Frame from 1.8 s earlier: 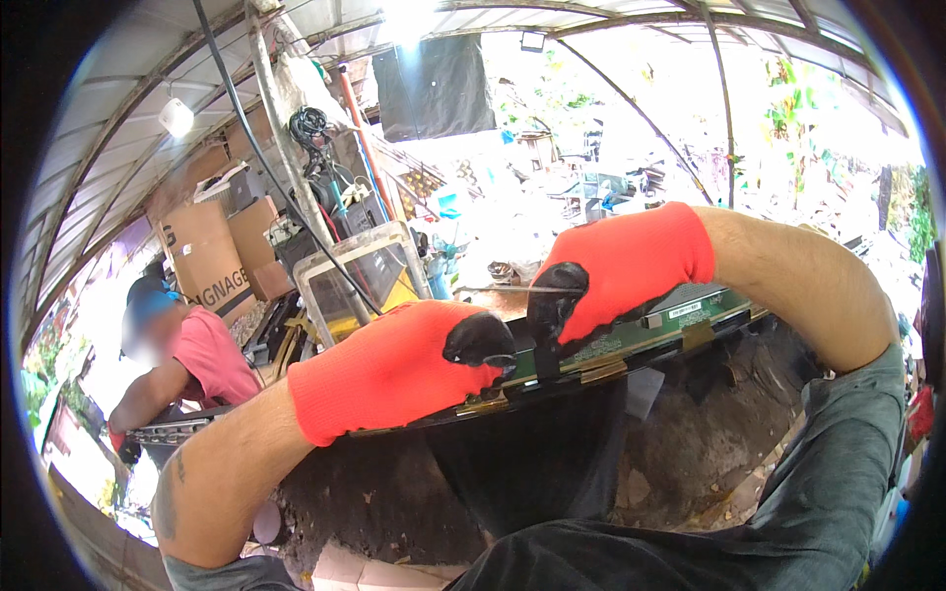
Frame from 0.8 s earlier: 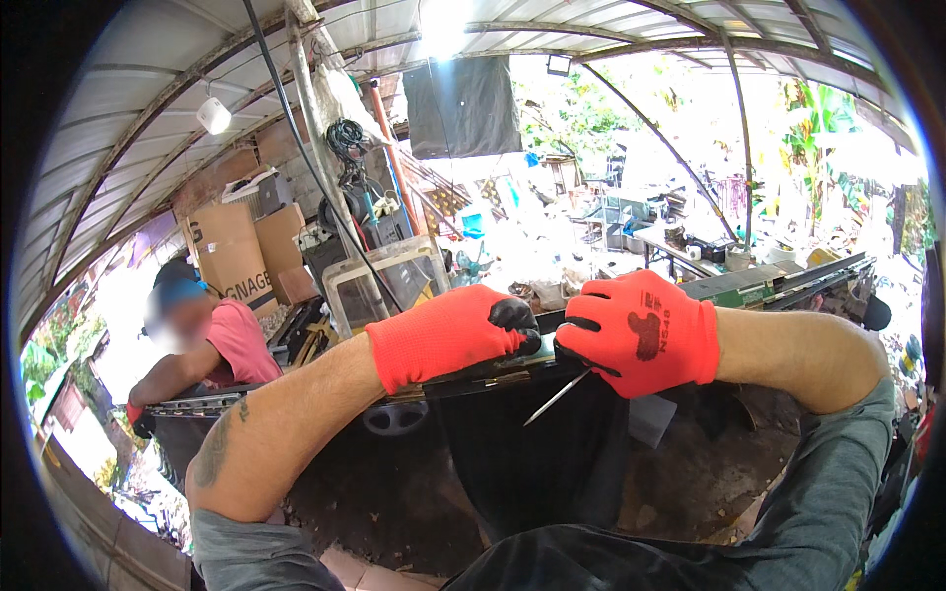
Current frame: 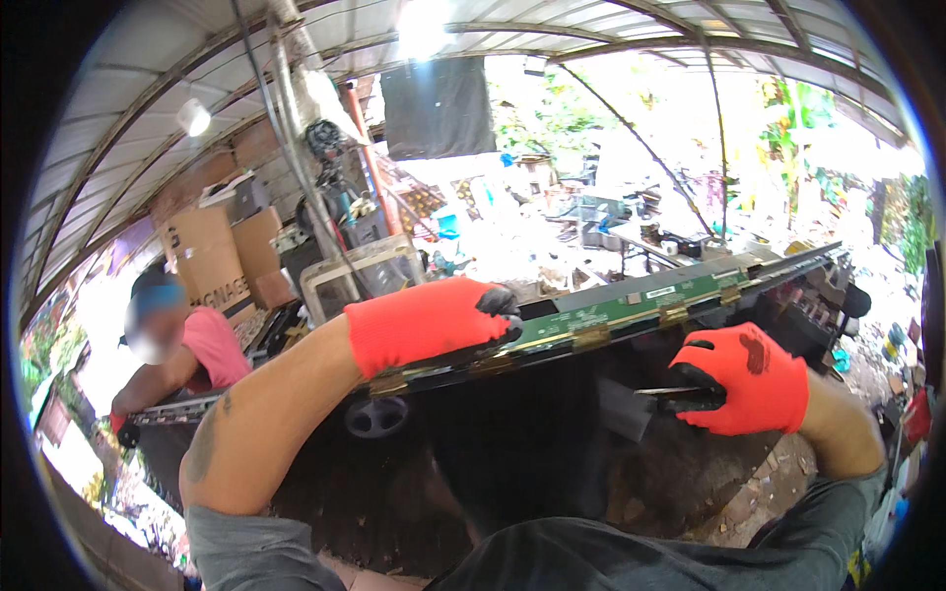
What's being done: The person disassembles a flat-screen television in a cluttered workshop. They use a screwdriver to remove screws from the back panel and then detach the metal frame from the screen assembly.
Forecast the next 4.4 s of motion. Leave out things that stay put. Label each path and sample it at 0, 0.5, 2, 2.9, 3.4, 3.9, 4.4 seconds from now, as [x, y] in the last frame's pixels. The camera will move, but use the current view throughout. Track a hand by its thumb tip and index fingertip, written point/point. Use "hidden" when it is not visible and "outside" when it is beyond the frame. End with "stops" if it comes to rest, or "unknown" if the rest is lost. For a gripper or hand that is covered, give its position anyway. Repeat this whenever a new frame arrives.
long green circuit board strip: [569, 321] [579, 332] [579, 360] [606, 425] [599, 407] [545, 472] [532, 456]
black and yellow screwdriver: [683, 392] [673, 396] [769, 292] [763, 306] [761, 301] [753, 301] [751, 292]
left hand: [510, 330]/[496, 333] [541, 357]/[539, 334] [736, 365]/[748, 330] [692, 441]/[709, 420] [592, 428]/[604, 384] [579, 484]/[591, 463] [374, 462]/[370, 435]
right hand: [690, 415]/[677, 369] [667, 412]/[682, 375] [773, 316]/[772, 280] [758, 328]/[759, 285] [756, 323]/[760, 281] [754, 319]/[756, 281] [757, 315]/[756, 278]

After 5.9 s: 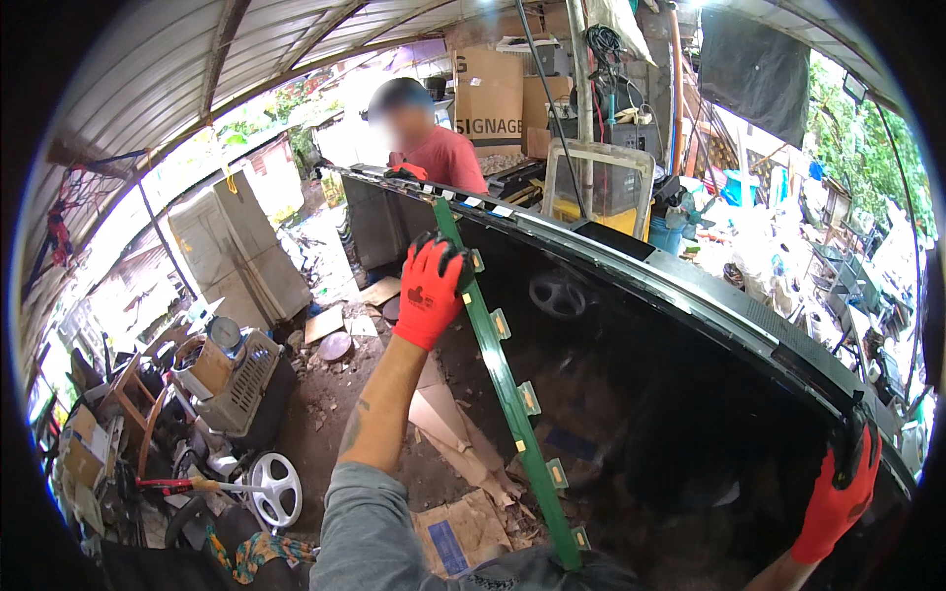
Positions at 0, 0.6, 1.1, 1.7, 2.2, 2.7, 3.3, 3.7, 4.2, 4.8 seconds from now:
long green circuit board strip: [504, 384] [483, 353] [482, 365] [446, 398] [530, 421] [847, 453] [850, 426] hidden hidden hidden
black and yellow screwdriver: [850, 436] [850, 433] [851, 435] [854, 418] hidden hidden [831, 477] outside outside [565, 557]
left hand: [458, 278]/[462, 250] [452, 257]/[462, 238] [447, 257]/[451, 241] [358, 305]/[358, 281] [532, 108]/[527, 78] [663, 381]/[686, 348] [616, 524]/[645, 514] outside outside/[584, 589] [553, 563]/[552, 552]
right hand: [842, 457]/[865, 422] [841, 446]/[865, 415] [847, 452]/[868, 419] [850, 430]/[869, 402] [845, 433]/[864, 407] [851, 445]/[876, 430] [803, 506]/[818, 490] outside unknown

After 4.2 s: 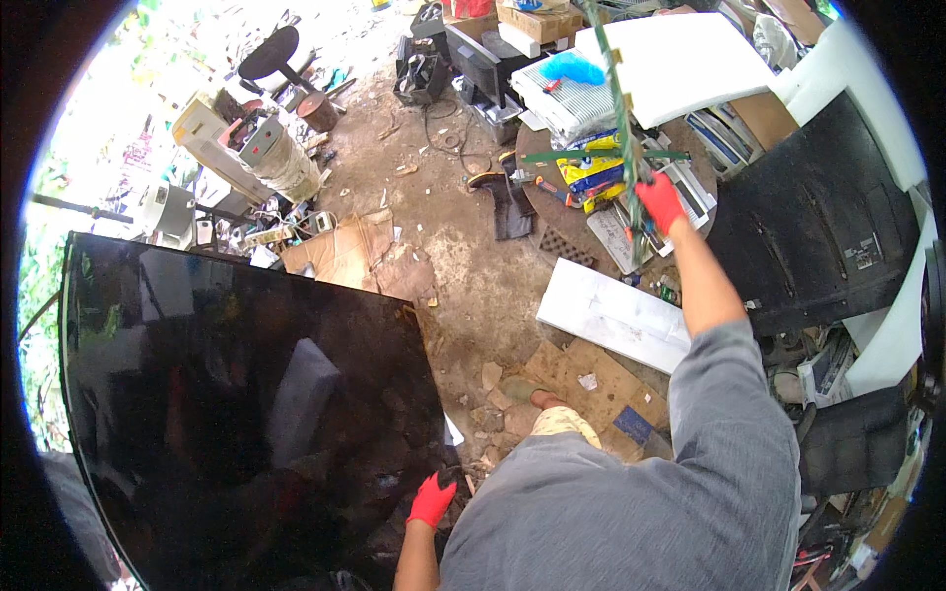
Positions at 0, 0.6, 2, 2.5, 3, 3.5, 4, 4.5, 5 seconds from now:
black and yellow screwdriver: [448, 476] [434, 536] outside hidden hidden hidden hidden hidden hidden
left hand: [454, 490]/[435, 478] [445, 542]/[445, 540] unknown
right hand: [620, 182]/[630, 171] [473, 405]/[470, 408] outside unknown

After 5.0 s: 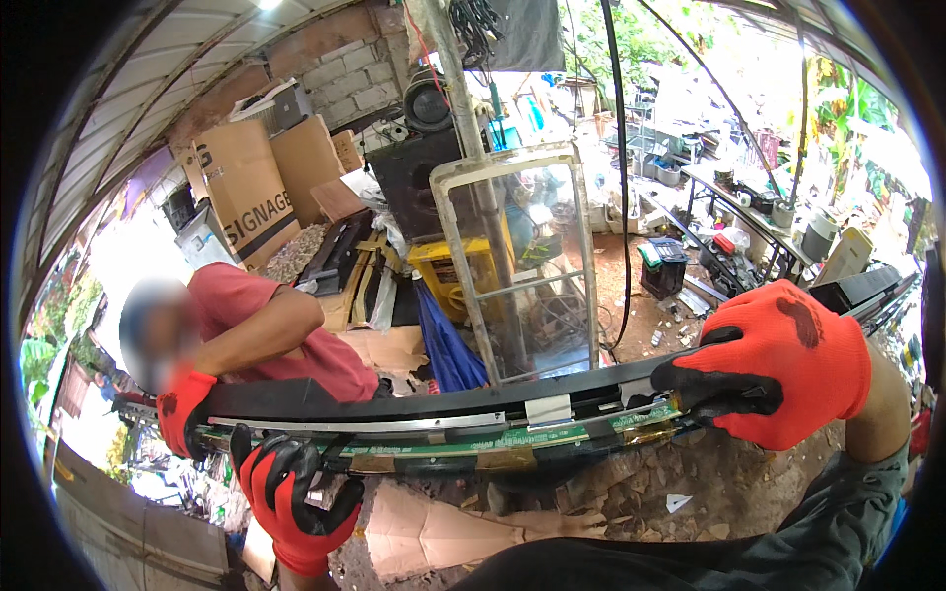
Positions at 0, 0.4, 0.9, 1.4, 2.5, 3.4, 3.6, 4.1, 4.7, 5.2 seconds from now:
black and yellow screwdriver: [673, 402] [668, 384] [649, 371] [643, 367] [642, 390] [633, 403] [628, 388] [606, 340] [592, 297] [628, 334]
left hand: [346, 482]/[309, 459] [339, 475]/[309, 455] [374, 455]/[383, 390] [503, 403]/[508, 384] [513, 427]/[515, 399] [528, 457]/[554, 411] [518, 440]/[542, 399] [519, 405]/[543, 372] [515, 366]/[535, 339] [494, 380]/[512, 346]
right hand: [722, 413]/[683, 373] [716, 399]/[679, 362] [693, 375]/[654, 359] [687, 365]/[652, 354] [690, 388]/[668, 381] [699, 401]/[660, 400] [672, 373]/[650, 372] [638, 316]/[615, 321] [611, 279]/[597, 287] [669, 329]/[631, 317]

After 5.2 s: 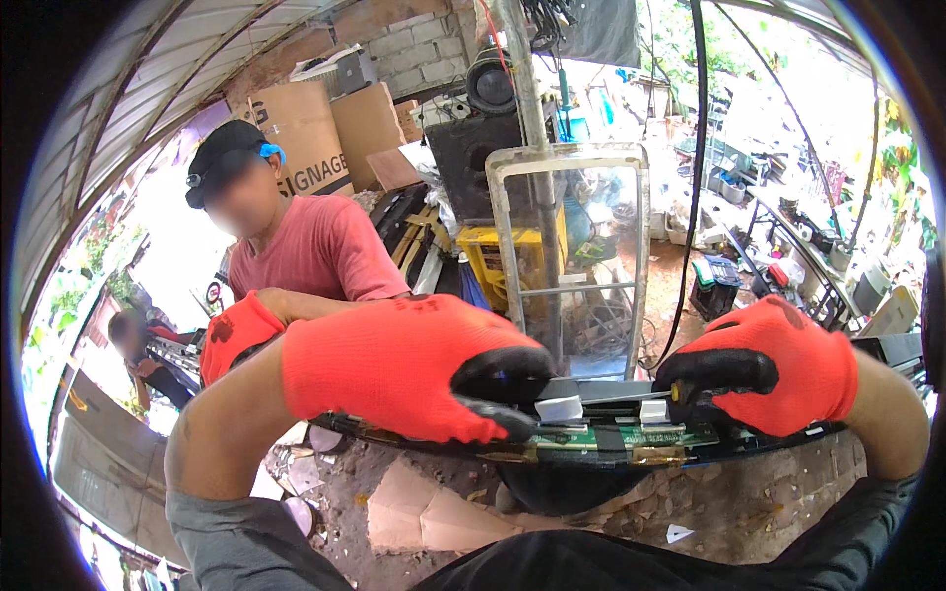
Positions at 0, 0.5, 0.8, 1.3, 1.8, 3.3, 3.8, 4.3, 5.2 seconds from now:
black and yellow screwdriver: [673, 393] [660, 368] [689, 383] [685, 424] [710, 403] [799, 405] [798, 403] [794, 405] [746, 428]
left hand: [512, 422]/[541, 384] [458, 427]/[502, 400] [471, 444]/[518, 397] [482, 492]/[518, 419] [561, 470]/[566, 429] [550, 476]/[582, 416] [550, 478]/[593, 414] [588, 458]/[609, 413] [589, 453]/[608, 392]
right hand: [717, 398]/[680, 375] [698, 380]/[669, 363] [714, 412]/[704, 390] [721, 452]/[720, 409] [732, 451]/[711, 405] [829, 419]/[812, 398] [825, 420]/[809, 394] [818, 427]/[808, 395] [765, 461]/[763, 421]

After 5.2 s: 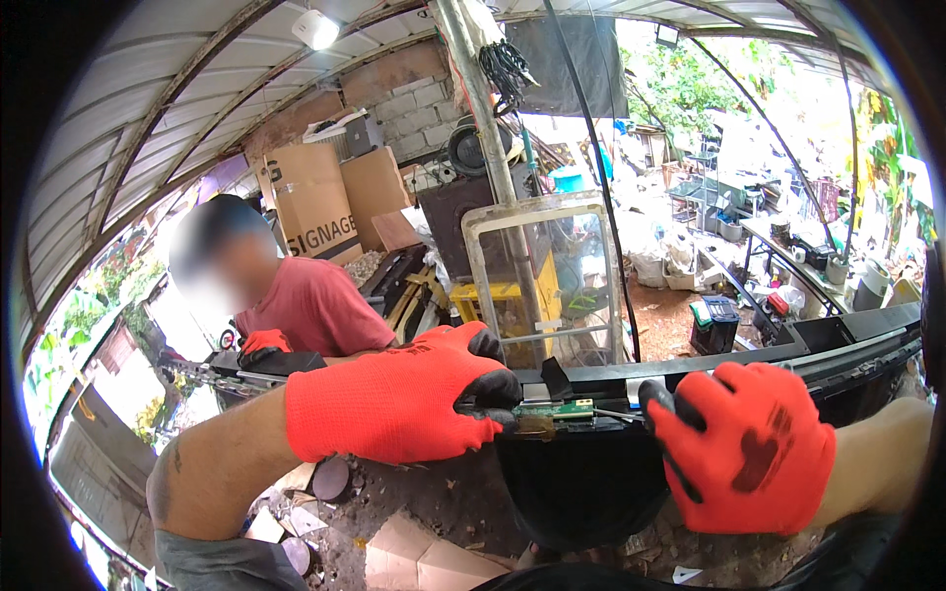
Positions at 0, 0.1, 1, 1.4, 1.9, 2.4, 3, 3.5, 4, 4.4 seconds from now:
black and yellow screwdriver: [645, 423] [639, 423] [663, 407] [659, 397] [665, 390] [657, 387] [648, 381] [654, 364] [656, 353] [719, 332]
left hand: [481, 442]/[509, 396] [482, 439]/[507, 395] [510, 438]/[497, 408] [502, 428]/[490, 400] [499, 442]/[485, 407] [499, 438]/[490, 405] [510, 431]/[494, 405] [502, 408]/[481, 389] [503, 405]/[477, 392] [509, 412]/[477, 395]
right hand: [677, 458]/[663, 414] [676, 460]/[655, 426] [709, 419]/[677, 396] [700, 408]/[674, 377] [695, 410]/[685, 381] [680, 401]/[674, 374] [675, 392]/[674, 372] [677, 380]/[669, 348] [693, 371]/[670, 340] [765, 352]/[740, 315]

